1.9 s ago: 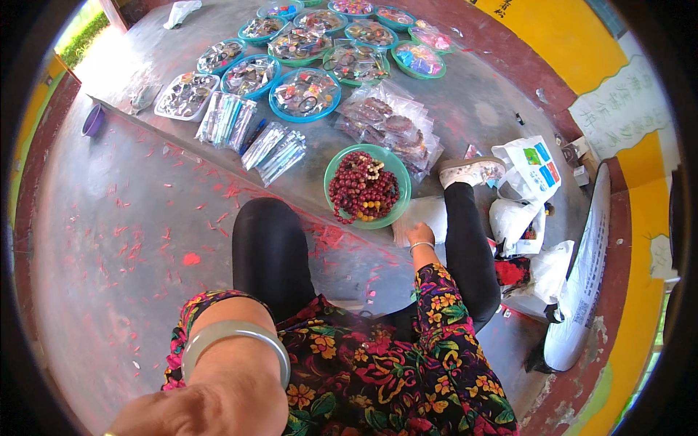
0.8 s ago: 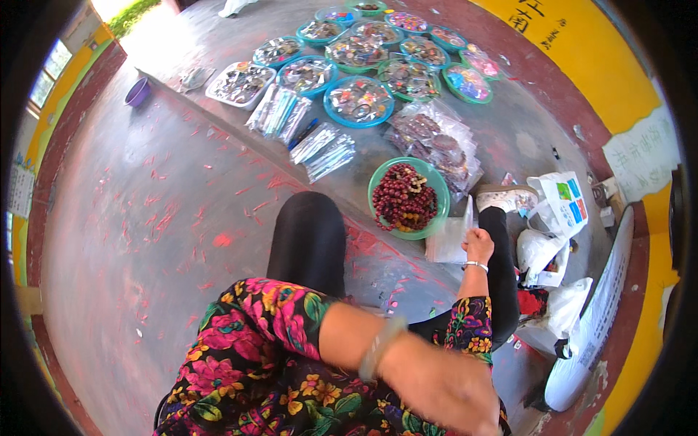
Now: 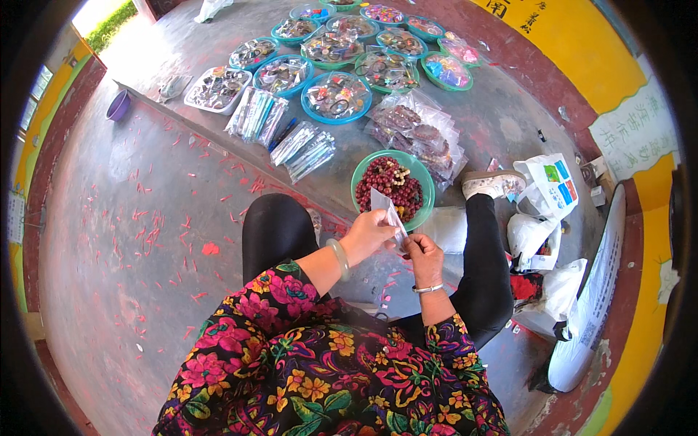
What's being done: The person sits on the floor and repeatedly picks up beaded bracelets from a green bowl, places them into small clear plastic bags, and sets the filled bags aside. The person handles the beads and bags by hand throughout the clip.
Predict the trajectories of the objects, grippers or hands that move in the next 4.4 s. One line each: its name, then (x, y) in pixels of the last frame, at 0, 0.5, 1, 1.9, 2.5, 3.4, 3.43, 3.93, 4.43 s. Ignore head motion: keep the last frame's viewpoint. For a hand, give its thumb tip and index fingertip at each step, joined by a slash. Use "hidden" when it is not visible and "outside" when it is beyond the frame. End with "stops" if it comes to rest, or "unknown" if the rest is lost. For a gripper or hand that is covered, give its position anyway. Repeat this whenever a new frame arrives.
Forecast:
small clear plastic bag: (388, 215) (380, 226) (382, 247) (373, 236) (374, 238) (379, 251) (381, 251) (394, 242) (398, 229)
dark red bead bracelet: hidden hidden hidden (405, 192) (414, 220) (379, 245) (378, 245) (387, 255) (393, 257)
left hand: (398, 229)/(394, 228) (385, 230)/(385, 216) (370, 246)/(377, 237) (367, 244)/(368, 242) (367, 240)/(366, 239) (377, 243)/(376, 244) (377, 243)/(376, 244) (384, 226)/(383, 232) unknown
right hand: (407, 240)/(406, 240) (388, 251)/(393, 252) (391, 252)/(393, 249) (402, 213)/(406, 201) (429, 226)/(429, 213) (397, 253)/(392, 242) (400, 251)/(395, 240) (400, 264)/(394, 243) (399, 255)/(397, 249)

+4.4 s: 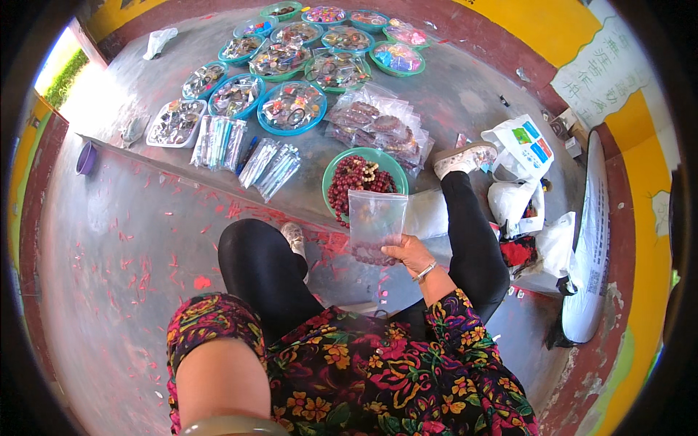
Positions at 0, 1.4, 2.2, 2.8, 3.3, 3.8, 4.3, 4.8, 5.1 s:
small clear plastic bag: (376, 226) (414, 205) (389, 115) stops
dark red bead bracelet: (375, 254) (407, 227) (388, 121) stops
small clear plastic bag: hidden hidden (419, 213) (419, 213) (420, 215) (399, 206) (369, 243) (370, 245) (366, 249)
right hand: (384, 250)/(382, 244) (411, 223)/(409, 218) (417, 132)/(414, 134) (408, 225)/(411, 226) (419, 225)/(419, 228) (405, 219)/(406, 220) (378, 249)/(385, 246) (392, 244)/(393, 238) (390, 249)/(387, 244)

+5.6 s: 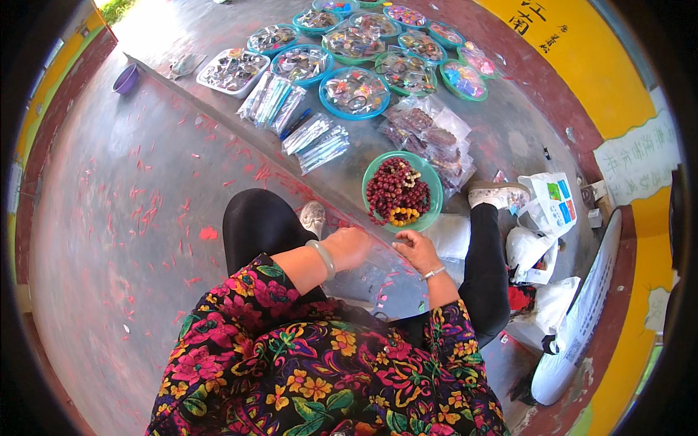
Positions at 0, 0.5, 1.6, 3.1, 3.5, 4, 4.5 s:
small clear plastic bag: (381, 246) (373, 254) (386, 255) (403, 244) (409, 246) (413, 255) (437, 249)
dark red bead bracelet: (378, 216) (380, 213) (402, 254) hidden hidden (403, 264) (424, 260)
left hand: (361, 253)/(359, 252) (362, 251)/(359, 250) (382, 243)/(380, 243) (375, 230)/(374, 232) (381, 231)/(379, 230) (386, 240)/(386, 240) (395, 261)/(404, 244)
right hand: (392, 247)/(396, 239) (378, 222)/(382, 215) (405, 260)/(407, 249) (435, 266)/(435, 259) (443, 257)/(444, 249) (405, 270)/(412, 242) (434, 249)/(426, 247)

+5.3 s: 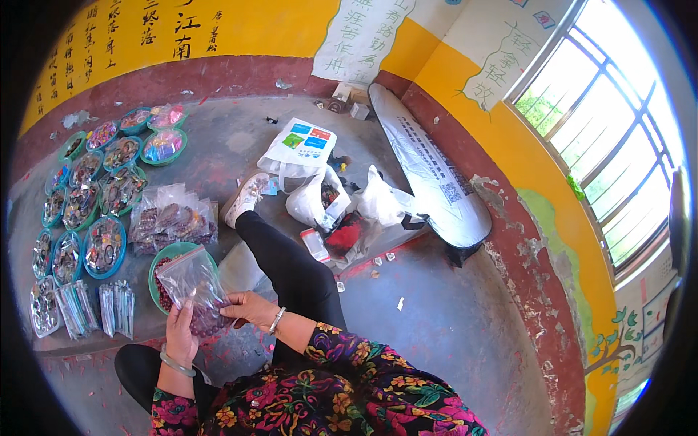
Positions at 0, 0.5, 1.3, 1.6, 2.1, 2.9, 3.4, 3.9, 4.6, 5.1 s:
small clear plastic bag: (194, 288) (186, 287) (205, 275) (187, 254) (151, 213) stops
dark red bead bracelet: (205, 317) (197, 312) (207, 288) (190, 262) (147, 223) stops
small clear plastic bag: hidden hidden hidden hidden (227, 277) (227, 277) (232, 272) (202, 270) (170, 324) (165, 316)
left hand: (192, 306)/(195, 295) (198, 318)/(195, 297) (178, 315)/(176, 307) (180, 317)/(183, 310) (186, 318)/(189, 311) (180, 315)/(184, 312) (180, 317)/(185, 314) (184, 316)/(182, 309) (189, 314)/(194, 315) (182, 313)/(180, 310)
right hand: (222, 310)/(217, 309) (217, 303)/(216, 305) (218, 273)/(216, 273) (195, 244)/(196, 246) (167, 214)/(170, 216) (240, 284)/(244, 279) (245, 285)/(247, 286) (227, 267)/(228, 272) (211, 307)/(210, 306) (213, 306)/(213, 305)

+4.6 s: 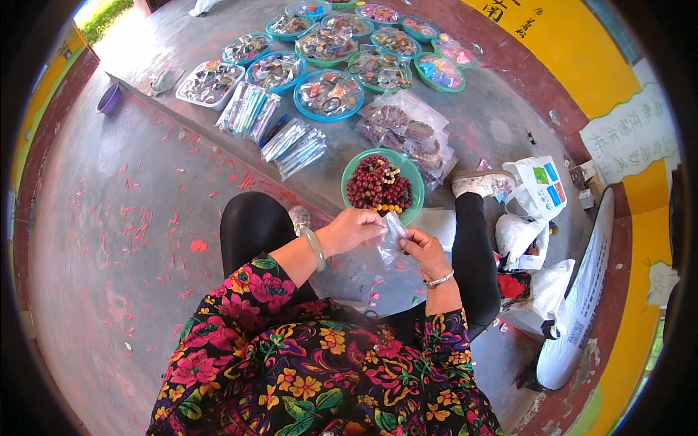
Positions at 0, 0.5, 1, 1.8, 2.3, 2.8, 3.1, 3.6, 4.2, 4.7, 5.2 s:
small clear plastic bag: (392, 238) (390, 224) (374, 216) (376, 213) (376, 216) (382, 235) (380, 241) (374, 250) (371, 241) stops
yellow bead bracelet: (388, 209) (388, 209) (388, 209) (388, 209) (388, 209) (388, 209) (388, 209) (388, 209) (384, 215) (395, 217) (401, 234)
left hand: (383, 228)/(383, 232) (374, 220)/(373, 214) (384, 231)/(383, 232) (377, 222)/(382, 226) (379, 228)/(379, 232) (375, 240)/(370, 237) (376, 243)/(374, 230) (361, 244)/(370, 239) (365, 239)/(360, 240) stops
right hand: (402, 241)/(399, 237) (403, 241)/(402, 240) (396, 233)/(400, 235) (393, 237)/(396, 235) (388, 234)/(392, 233) (396, 236)/(398, 236) (387, 251)/(390, 251) (386, 247)/(389, 246) (396, 215)/(395, 208) (401, 219)/(407, 213) (411, 237)/(416, 225)

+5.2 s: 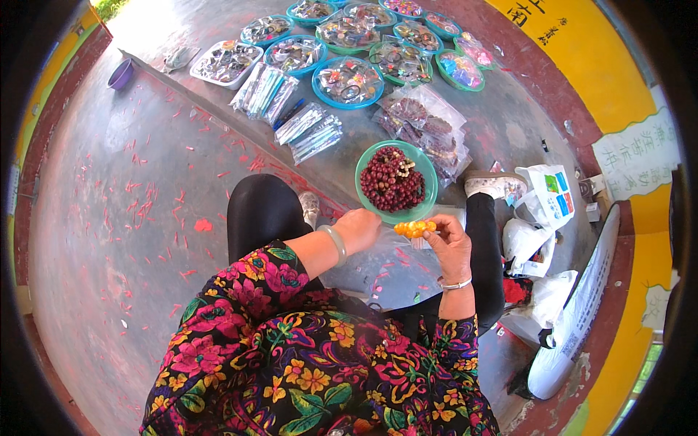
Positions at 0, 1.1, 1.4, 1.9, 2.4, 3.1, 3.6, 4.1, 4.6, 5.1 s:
small clear plastic bag: (384, 234) (395, 231) (402, 233) (417, 208) (398, 221) (436, 118) (428, 110) stops
yellow bead bracelet: (414, 229) (395, 242) (389, 246) (410, 232) (396, 226) (433, 122) (424, 113) stops
left hand: (375, 229)/(371, 229) (387, 228)/(386, 227) (393, 214)/(396, 223) (395, 227)/(394, 226) (389, 221)/(388, 218) (387, 219)/(390, 211) (391, 221)/(396, 221) (375, 202)/(379, 206) stops
right hand: (425, 233)/(431, 221) (426, 240)/(425, 219) (402, 251)/(400, 234) (423, 228)/(418, 220) (411, 227)/(406, 221) (442, 123)/(442, 120) (450, 183)/(446, 181) (433, 227)/(431, 226) (427, 240)/(428, 238) (426, 238)/(427, 239)

